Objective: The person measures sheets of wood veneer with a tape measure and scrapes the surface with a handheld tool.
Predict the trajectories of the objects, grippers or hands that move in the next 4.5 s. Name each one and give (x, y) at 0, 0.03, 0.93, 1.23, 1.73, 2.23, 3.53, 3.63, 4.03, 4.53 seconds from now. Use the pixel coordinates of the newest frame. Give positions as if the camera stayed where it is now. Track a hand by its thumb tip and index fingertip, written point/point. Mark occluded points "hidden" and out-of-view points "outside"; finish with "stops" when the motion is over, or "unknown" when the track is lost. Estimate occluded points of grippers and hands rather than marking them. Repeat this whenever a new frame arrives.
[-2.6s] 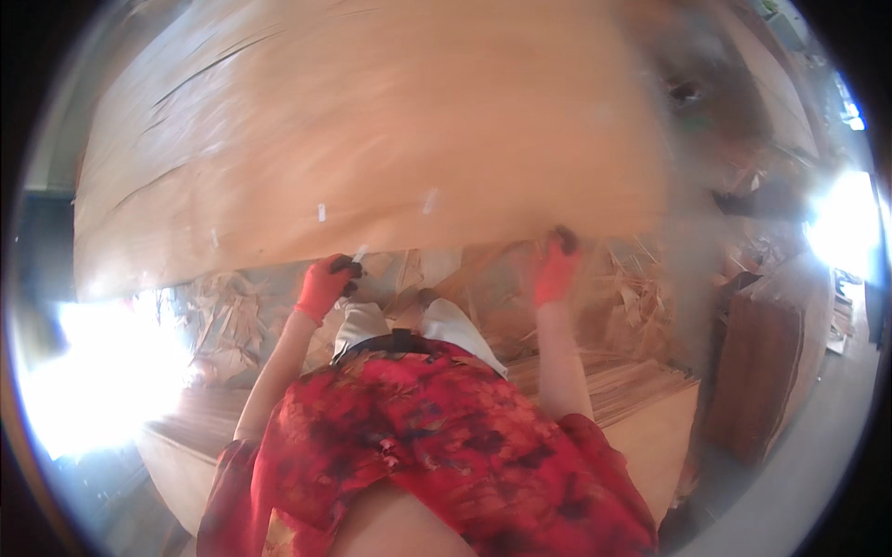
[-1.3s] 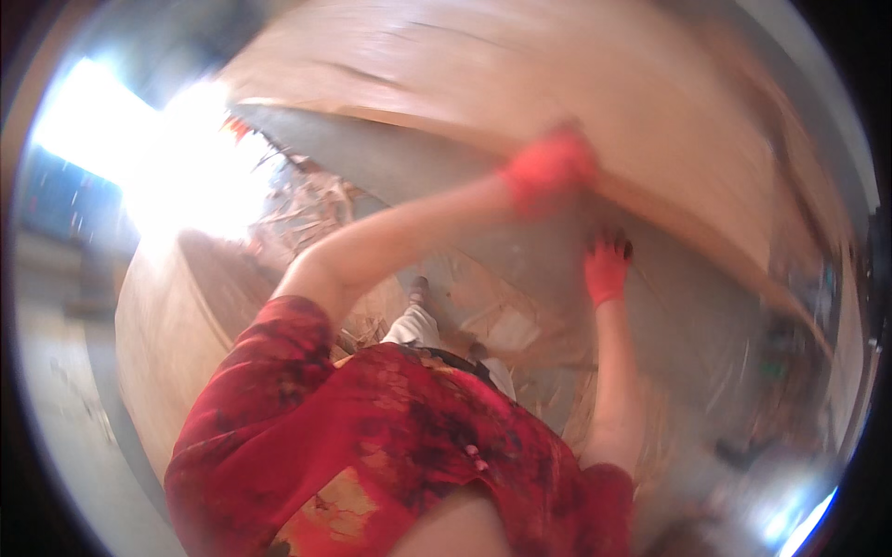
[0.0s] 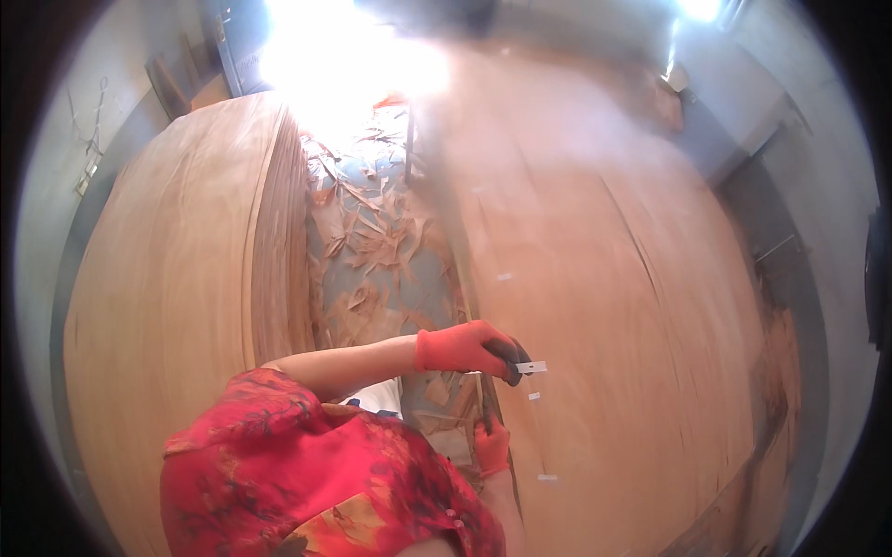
large wood veneer sheet: (599, 292) (598, 293) (587, 289) (581, 295) (563, 267) stops
white paper tape strip: (514, 369) (512, 367) (435, 184) (416, 183) (407, 171) (417, 153) (407, 155) (415, 147) (473, 136) (487, 159)
left hand: (510, 378)/(520, 376) (507, 376)/(518, 374) (439, 183)/(442, 191) (417, 182)/(421, 189) (411, 160)/(415, 168) (418, 152)/(419, 159) (408, 154)/(406, 158) (419, 146)/(417, 151) (485, 133)/(484, 140) (513, 156)/(510, 161)
right hand: (478, 423)/(482, 411) (474, 418)/(477, 406) (605, 338)/(606, 341) (620, 340)/(625, 341) (534, 226)/(549, 212) (440, 184)/(455, 164) (446, 176)/(451, 161) (471, 163)/(483, 148) (510, 170)/(531, 162) (508, 169)/(523, 156)

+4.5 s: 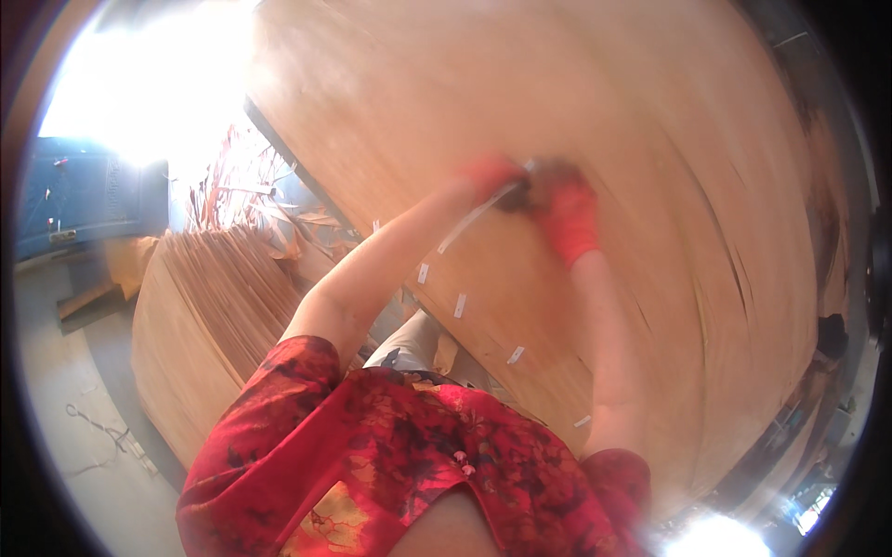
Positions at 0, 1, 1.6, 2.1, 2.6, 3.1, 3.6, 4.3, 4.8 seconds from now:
white paper tape strip: (485, 207) (470, 244) (562, 284) (563, 268) (554, 234) (556, 234) (542, 239) (457, 99) (510, 117)
left hand: (525, 179)/(521, 184) (515, 227)/(511, 230) (590, 269)/(584, 274) (553, 271)/(544, 272) (566, 231)/(561, 235) (565, 232)/(559, 235) (548, 237)/(543, 243) (452, 105)/(454, 108) (505, 122)/(505, 128)
right hand: (527, 208)/(539, 164) (578, 258)/(603, 226) (593, 289)/(593, 264) (588, 290)/(581, 270) (591, 278)/(592, 253) (574, 254)/(569, 227) (573, 252)/(559, 228) (577, 245)/(570, 217) (581, 174)/(606, 143)

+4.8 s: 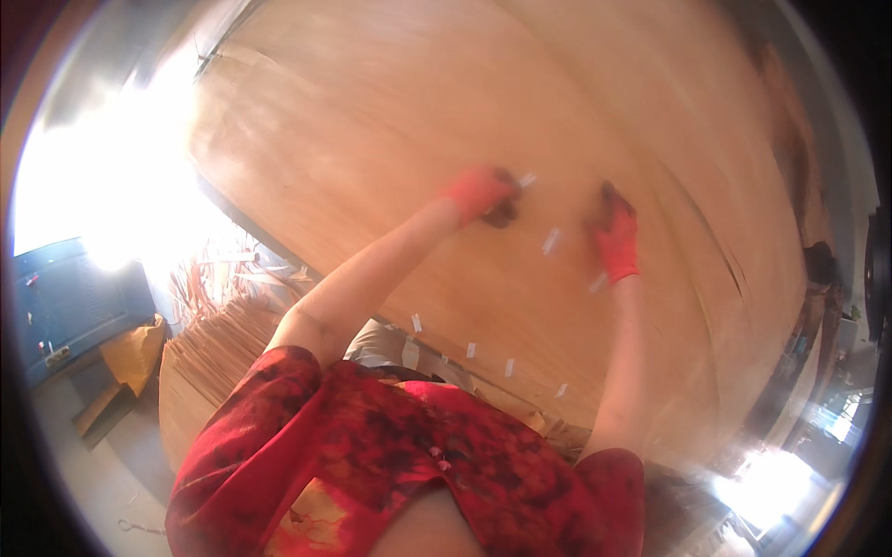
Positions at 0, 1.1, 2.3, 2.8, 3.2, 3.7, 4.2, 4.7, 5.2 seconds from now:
white paper tape strip: (520, 185) (519, 179) (370, 113) (351, 115) (321, 102) (289, 90) (263, 80) (204, 128) (163, 173)
left hand: (518, 194)/(516, 196) (510, 190)/(505, 187) (367, 119)/(366, 122) (342, 112)/(351, 124) (321, 121)/(319, 125) (239, 100)/(246, 101) (256, 85)/(262, 90) (251, 73)/(259, 80) (156, 171)/(163, 175)
right hand: (588, 219)/(608, 185) (586, 217)/(571, 194) (371, 136)/(368, 99) (371, 138)/(363, 109) (374, 136)/(360, 116) (270, 77)/(273, 47) (273, 83)/(275, 45) (279, 85)/(270, 67) (271, 80)/(264, 75)

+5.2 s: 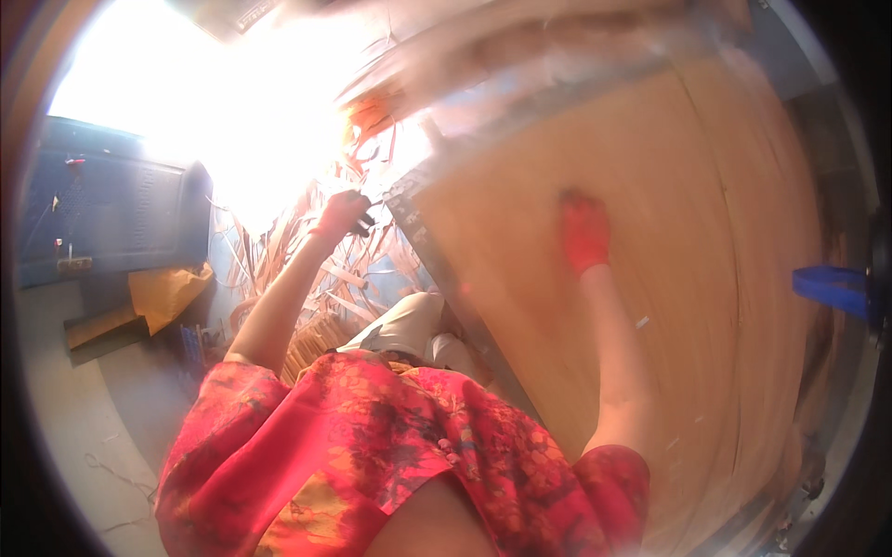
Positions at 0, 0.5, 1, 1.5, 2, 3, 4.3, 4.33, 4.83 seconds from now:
left hand: (366, 198)/(369, 204) (291, 239)/(294, 242) (289, 126)/(290, 125) (286, 85)/(294, 80) (317, 34)/(320, 36) outside outside outside outside
right hand: (570, 210)/(562, 194) (571, 220)/(570, 207) (565, 216)/(580, 213) (494, 74)/(513, 69) (512, 67)/(522, 69) outside outside outside (505, 6)/(511, 10)

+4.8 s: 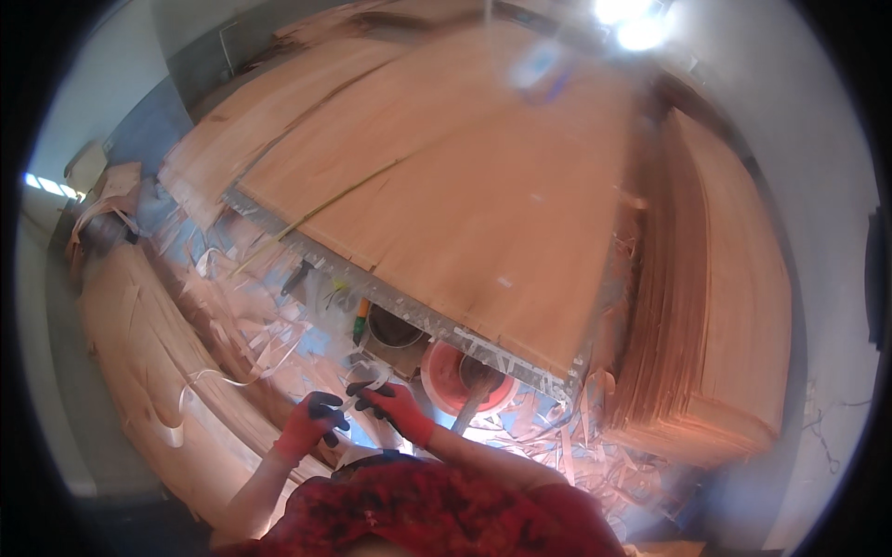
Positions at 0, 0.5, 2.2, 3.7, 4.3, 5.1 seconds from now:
large wood veneer sheet: (474, 167) (474, 167) (474, 167) (474, 167) (474, 167) (402, 175)
long white paper tape strip: (350, 401) (447, 361) (317, 373) (397, 359) (307, 286) hidden
left hand: (339, 419)/(337, 405) (359, 383)/(366, 381) (295, 360)/(301, 360) (381, 344)/(403, 354) (291, 264)/(302, 263) (265, 206)/(267, 193)
right hand: (366, 391)/(357, 387) (540, 340)/(529, 334) (335, 383)/(334, 382) (405, 384)/(399, 384) (372, 382)/(378, 367) (425, 299)/(452, 283)

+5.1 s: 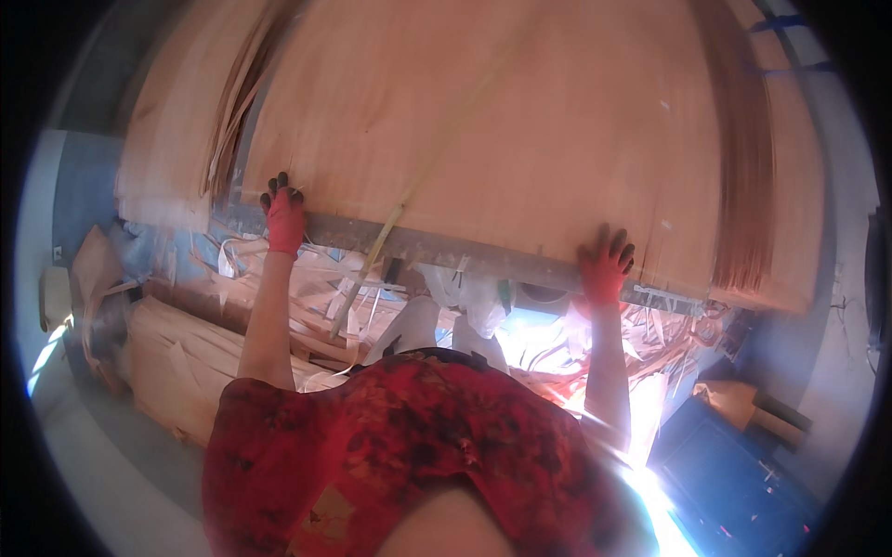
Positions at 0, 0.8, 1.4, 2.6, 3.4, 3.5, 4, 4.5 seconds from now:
large wood veneer sheet: (488, 84) (503, 92) (532, 102) (545, 122) (545, 122) (545, 122) (549, 110) (553, 112)
long white paper tape strip: hidden (302, 232) (299, 229) (467, 194) (451, 205) (447, 208) (444, 236) (442, 242)
left hand: (298, 197)/(289, 178) (287, 186)/(277, 167) (280, 184)/(277, 167) (527, 147)/(526, 152) (490, 268)/(500, 257) (489, 275)/(501, 264) (488, 249)/(499, 242) (484, 231)/(498, 230)
right hand: (582, 249)/(607, 225) (585, 251)/(603, 231) (510, 263)/(524, 241) (551, 176)/(584, 144) (562, 265)/(564, 248) (535, 273)/(537, 258) (518, 275)/(527, 254) (542, 246)/(541, 235)

